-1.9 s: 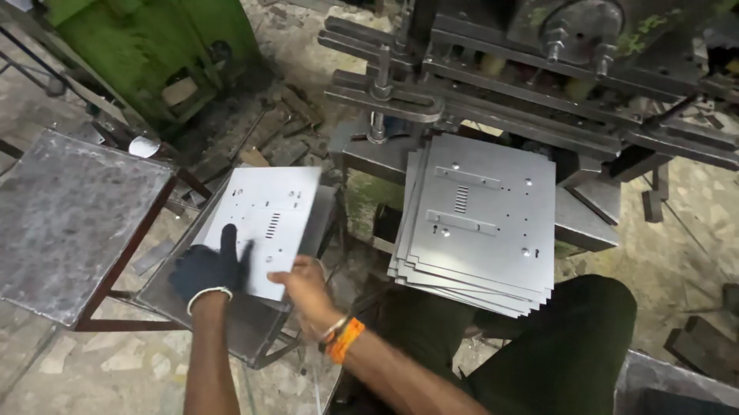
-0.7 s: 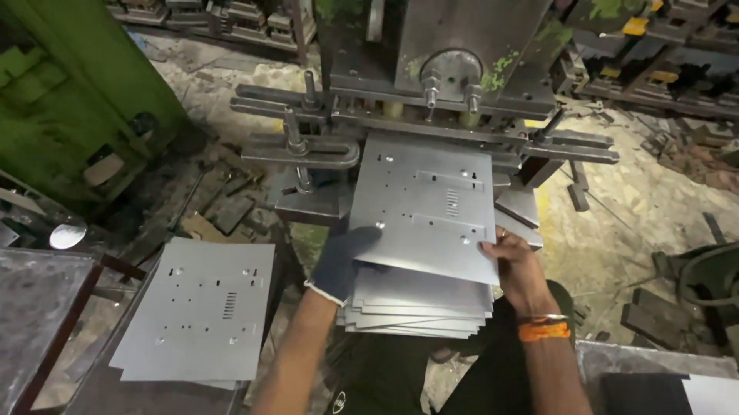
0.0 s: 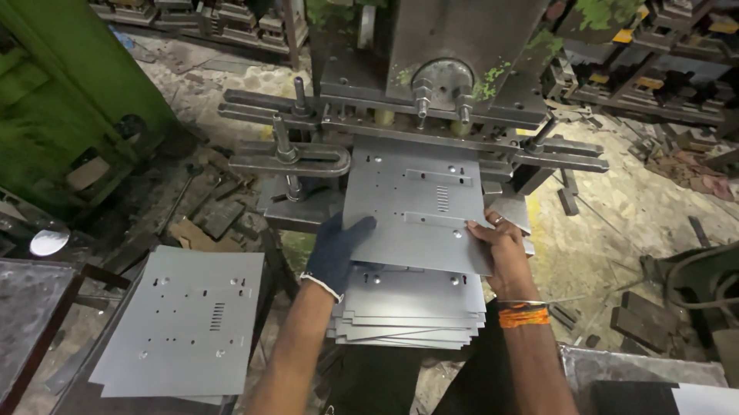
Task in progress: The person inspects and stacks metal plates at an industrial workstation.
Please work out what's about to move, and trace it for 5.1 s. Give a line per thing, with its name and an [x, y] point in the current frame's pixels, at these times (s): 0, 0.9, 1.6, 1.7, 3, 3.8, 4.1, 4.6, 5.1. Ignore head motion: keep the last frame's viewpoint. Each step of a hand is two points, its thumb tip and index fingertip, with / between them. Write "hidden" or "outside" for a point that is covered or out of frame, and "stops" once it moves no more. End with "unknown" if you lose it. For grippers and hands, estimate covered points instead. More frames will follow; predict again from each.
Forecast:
perforated square metal plate: [416, 205] [408, 250] [423, 250] [425, 222] [401, 262] stops
perforated square metal plate: [187, 318] [187, 318] [187, 318] [187, 318] [180, 320] [173, 319] [174, 330] [188, 328] [208, 321]
left hand: [370, 222]/[374, 213] [322, 245]/[376, 246] [385, 267]/[393, 250] [381, 239]/[387, 229] [210, 287]/[167, 280] [99, 261]/[81, 265] [183, 261]/[147, 243] [160, 276]/[146, 297] [156, 276]/[154, 296]
right hand: [471, 225]/[468, 211] [458, 249]/[458, 219] [482, 240]/[498, 222] [485, 231]/[486, 220] [489, 256]/[504, 236] [353, 313]/[348, 296] [317, 338]/[308, 327] [236, 385]/[232, 377] [258, 342]/[259, 341]

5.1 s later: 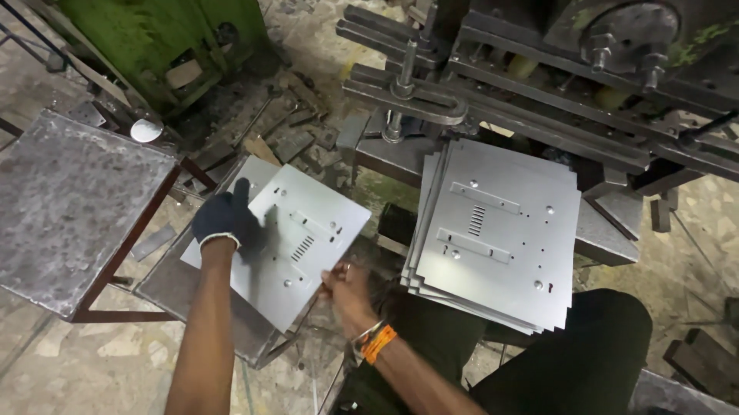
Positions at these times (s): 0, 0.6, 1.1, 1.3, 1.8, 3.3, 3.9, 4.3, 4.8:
perforated square metal plate: [291, 244] [283, 232] [463, 235] [535, 219] [542, 178] [534, 235] [531, 178] [530, 178] [521, 198]
left hand: [245, 186]/[237, 205] [209, 171]/[211, 201] [391, 234]/[398, 210] [479, 220]/[479, 201] [490, 158]/[490, 157] [505, 244]/[507, 228] [487, 157]/[486, 156] [430, 159]/[439, 163] [302, 199]/[270, 176]
right hand: [324, 276]/[325, 274] [312, 279]/[320, 261] [527, 262]/[532, 239] [601, 254]/[597, 234] [610, 206]/[611, 199] [538, 231]/[586, 182] [609, 196]/[605, 184] [605, 192]/[599, 181] [594, 215]/[596, 198]

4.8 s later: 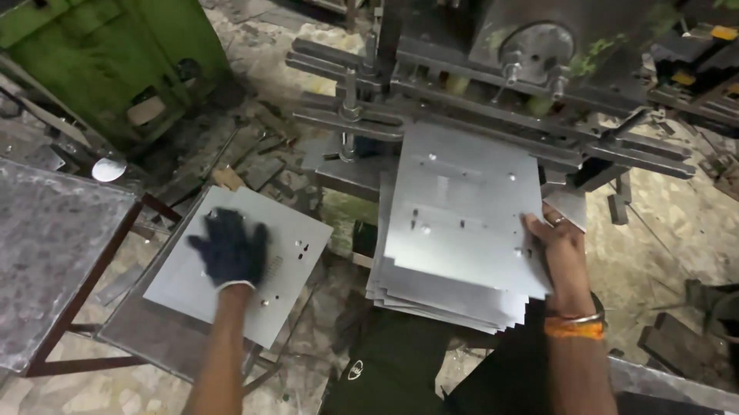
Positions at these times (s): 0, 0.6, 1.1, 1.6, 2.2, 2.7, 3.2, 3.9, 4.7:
perforated square metal plate: [468, 209] [452, 248] stops
perforated square metal plate: [240, 263] [238, 262] [241, 264] [236, 261] [238, 259] [236, 261] [232, 258] [242, 264] [482, 194]
left hand: [263, 228]/[229, 209] [213, 229]/[186, 228] [198, 227]/[185, 240] [208, 218]/[191, 231] [187, 230]/[173, 247] [193, 222]/[180, 232] [188, 236]/[175, 254] [176, 220]/[161, 254] [426, 188]/[430, 183]
right hand: [528, 219]/[530, 203] [297, 304]/[294, 294] [281, 313]/[283, 316] [269, 307]/[270, 310] [272, 307]/[281, 312] [271, 307]/[280, 313] [261, 309]/[291, 312] [265, 305]/[277, 289] [536, 211]/[528, 207]

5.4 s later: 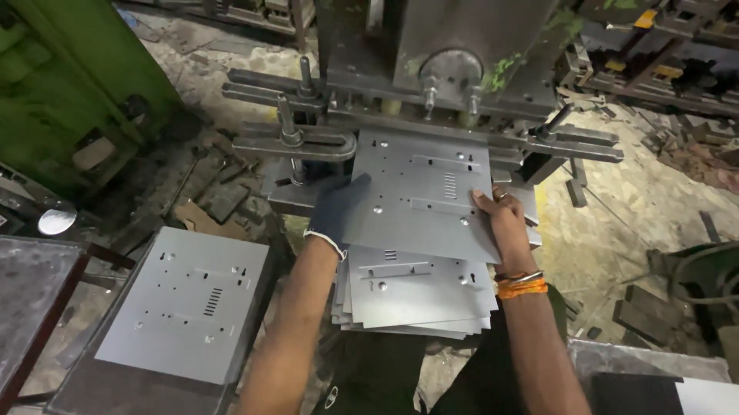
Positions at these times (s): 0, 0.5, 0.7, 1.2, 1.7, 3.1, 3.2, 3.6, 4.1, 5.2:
perforated square metal plate: [421, 194] [422, 207] [415, 247] [439, 251] [425, 190] [410, 267] stops
perforated square metal plate: [186, 301] [186, 301] [186, 301] [186, 301] [186, 301] [198, 307] [197, 307] [193, 309] [187, 296] [426, 193]
left hand: [365, 180]/[368, 181] [365, 195]/[373, 194] [346, 214]/[372, 208] [395, 245]/[405, 228] [378, 171]/[383, 164] [139, 291]/[132, 311] [134, 296]/[129, 318] [146, 307]/[124, 330] [154, 314]/[141, 319] [376, 190]/[380, 191]
right hand: [477, 193]/[474, 192] [461, 209]/[474, 211] [445, 224]/[445, 201] [468, 231]/[501, 193] [481, 194]/[477, 191] [385, 284]/[380, 268] [313, 337]/[309, 320] [229, 381]/[245, 360] [216, 341]/[227, 320] [481, 197]/[482, 195]

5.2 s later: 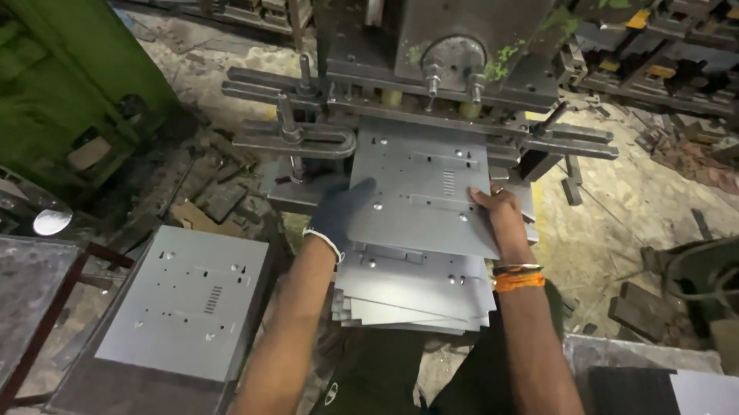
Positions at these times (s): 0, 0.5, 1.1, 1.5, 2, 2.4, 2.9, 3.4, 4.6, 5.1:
perforated square metal plate: [421, 187] [423, 192] [409, 260] [434, 249] [427, 192] [423, 191] [416, 209] [395, 260] stops
left hand: [372, 184]/[376, 186] [371, 184]/[375, 183] [342, 224]/[372, 218] [388, 251]/[397, 231] [378, 183]/[381, 182] [339, 179]/[349, 180] [276, 217]/[284, 214] [116, 284]/[95, 296] [155, 312]/[106, 326] [161, 315]/[105, 330]
right hand: [476, 192]/[478, 191] [473, 192]/[473, 190] [433, 229]/[424, 184] [450, 243]/[477, 220] [482, 196]/[475, 186] [475, 194]/[470, 184] [477, 206]/[474, 196] [282, 314]/[281, 285] [237, 358]/[236, 342] [237, 359]/[236, 339]

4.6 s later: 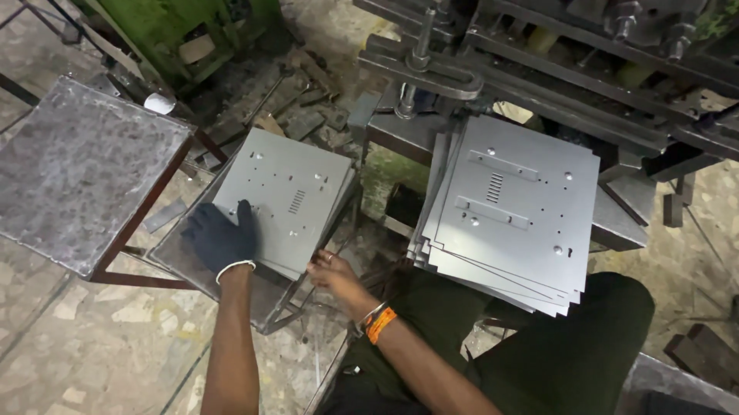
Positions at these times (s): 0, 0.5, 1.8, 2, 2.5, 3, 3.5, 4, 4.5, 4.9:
perforated square metal plate: [277, 198] [277, 197] [280, 192] [285, 194] [500, 207] [543, 154] [541, 153] [535, 160] [505, 170] [490, 199]
left hand: [244, 204]/[201, 205] [249, 208]/[200, 207] [251, 215]/[229, 230] [224, 208]/[218, 209] [423, 217]/[424, 199] [483, 143]/[487, 143] [479, 135]/[480, 137] [476, 138]/[479, 138] [423, 154]/[471, 166] [397, 179]/[467, 187]
right hand: [308, 267]/[306, 253] [308, 268]/[306, 251] [303, 238]/[309, 231] [310, 233]/[305, 227] [554, 235]/[550, 220] [604, 175]/[594, 168] [599, 174]/[591, 172] [590, 177]/[589, 187] [558, 182]/[568, 166] [565, 183]/[563, 179]

